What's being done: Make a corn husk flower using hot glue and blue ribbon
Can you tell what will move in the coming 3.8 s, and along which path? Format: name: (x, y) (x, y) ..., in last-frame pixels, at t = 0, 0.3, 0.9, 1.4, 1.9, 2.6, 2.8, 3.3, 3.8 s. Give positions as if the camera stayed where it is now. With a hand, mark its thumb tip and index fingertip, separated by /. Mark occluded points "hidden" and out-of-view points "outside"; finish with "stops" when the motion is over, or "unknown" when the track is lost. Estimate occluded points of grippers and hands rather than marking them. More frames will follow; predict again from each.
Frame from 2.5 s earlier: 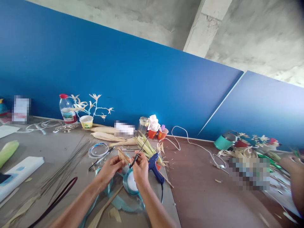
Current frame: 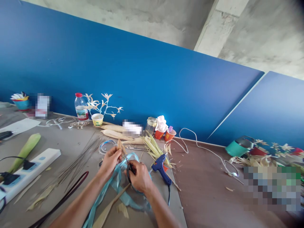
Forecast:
black-handled scissors: (128, 165) (128, 164) (130, 163) (130, 162) (131, 162) (139, 159) (139, 159) (138, 159) (143, 156)
tan corn husk piece: (120, 147) (119, 147) (122, 148) (125, 149) (125, 149) (132, 155) (132, 155) (132, 156) (139, 161)
left hand: (123, 149)/(120, 155) (122, 149)/(119, 153) (124, 150)/(122, 152) (125, 152)/(125, 155) (125, 152)/(125, 155) (130, 157)/(129, 162) (131, 158)/(129, 162) (131, 159)/(130, 163) (126, 158)/(126, 161)
right hand: (127, 172)/(126, 165) (127, 172)/(126, 166) (129, 170)/(128, 166) (129, 169)/(128, 165) (129, 167)/(130, 163) (134, 162)/(138, 155) (134, 162)/(138, 155) (134, 163)/(137, 155) (138, 160)/(142, 153)

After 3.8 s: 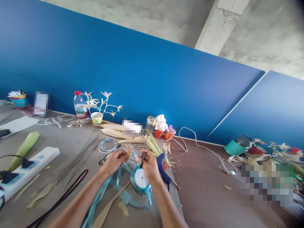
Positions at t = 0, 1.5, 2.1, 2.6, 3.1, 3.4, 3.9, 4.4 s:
black-handled scissors: (143, 155) (138, 157) (135, 157) (138, 158) (138, 158) (136, 158) (136, 157) (142, 154)
tan corn husk piece: (139, 160) (134, 163) (129, 163) stops
thin corn husk strip: (129, 153) (131, 157) (119, 146) (132, 157) (126, 151) (126, 149) (126, 148) (124, 146)
left hand: (126, 157)/(126, 159) (133, 156)/(132, 162) (122, 148)/(120, 151) (134, 157)/(133, 162) (129, 152)/(127, 156) (128, 152)/(127, 156) (127, 151)/(126, 156) (124, 148)/(123, 149)
right hand: (138, 159)/(142, 152) (133, 161)/(136, 154) (131, 164)/(132, 156) (134, 161)/(137, 154) (134, 160)/(136, 154) (131, 162)/(133, 155) (134, 162)/(134, 156) (142, 160)/(143, 152)

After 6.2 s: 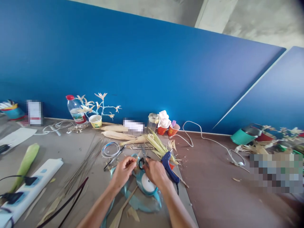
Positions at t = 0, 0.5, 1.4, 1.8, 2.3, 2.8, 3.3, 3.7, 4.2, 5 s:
thin corn husk strip: (135, 160) (137, 162) (133, 156) (140, 159) (127, 150) (128, 160) (122, 151) stops
left hand: (136, 163)/(136, 163) (138, 165)/(138, 165) (133, 158)/(132, 159) (140, 163)/(138, 164) (129, 155)/(127, 156) (129, 161)/(127, 163) (121, 154)/(121, 151) (120, 154)/(122, 147) stops
right hand: (145, 165)/(146, 163) (146, 162)/(147, 166) (147, 159)/(145, 158) (147, 159)/(144, 152) (150, 155)/(148, 157) (151, 155)/(148, 157) (133, 188)/(133, 194) (127, 182)/(128, 181) (130, 183)/(132, 184) (137, 164)/(132, 164)

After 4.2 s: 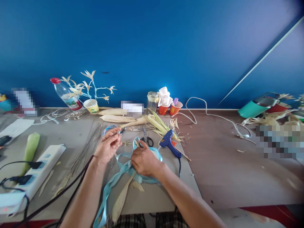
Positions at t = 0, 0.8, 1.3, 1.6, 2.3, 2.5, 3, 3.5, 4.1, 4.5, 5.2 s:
thin corn husk strip: (119, 132) (118, 133) (111, 134) (114, 133) (135, 142) (136, 145) (139, 144) (140, 143) (141, 144) (140, 145) (139, 145)
thin corn husk strip: hidden hidden hidden hidden (139, 135) (140, 138) (141, 140) (141, 140) (142, 141) (142, 141) (140, 143)
left hand: (119, 135)/(121, 130) (119, 136)/(120, 130) (114, 135)/(114, 129) (117, 136)/(117, 130) (135, 148)/(138, 137) (135, 148)/(138, 140) (139, 147)/(138, 144) (138, 146)/(137, 144) (140, 146)/(139, 144) (137, 144)/(137, 144) (138, 145)/(136, 148)
right hand: (131, 162)/(134, 162) (137, 144)/(132, 144) (124, 145)/(123, 145) (125, 145)/(125, 146) (140, 138)/(141, 136) (142, 139)/(143, 138) (142, 141)/(143, 140) (143, 141)/(143, 141) (143, 141)/(144, 141) (143, 141)/(145, 141) (140, 143)/(142, 143)

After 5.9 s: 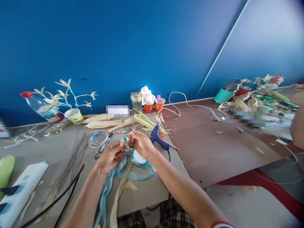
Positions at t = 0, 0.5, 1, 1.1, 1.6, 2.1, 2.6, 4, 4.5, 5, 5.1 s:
right hand: (132, 135)/(131, 134) (127, 138)/(128, 135) (127, 139)/(129, 138) (127, 139)/(130, 138) (128, 139)/(130, 138) (128, 140)/(130, 139) (129, 138)/(129, 137) (127, 139)/(128, 142) stops

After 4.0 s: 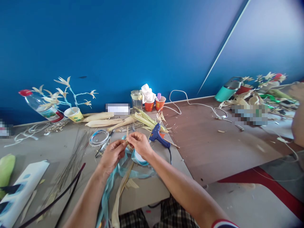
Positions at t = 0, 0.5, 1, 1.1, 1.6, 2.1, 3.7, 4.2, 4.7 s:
thin corn husk strip: (126, 140) (126, 140) (125, 140) (125, 140) (125, 140) (124, 139) (121, 137) stops
thin corn husk strip: (127, 133) (125, 133) (124, 134) (124, 134) (124, 134) (123, 134) (120, 133) stops
right hand: (127, 138)/(128, 141) (127, 138)/(128, 141) (127, 139)/(127, 141) (127, 139)/(128, 141) (127, 139)/(127, 142) (126, 140)/(127, 142) (135, 131)/(135, 129) (160, 138)/(160, 134) (160, 142)/(160, 134)

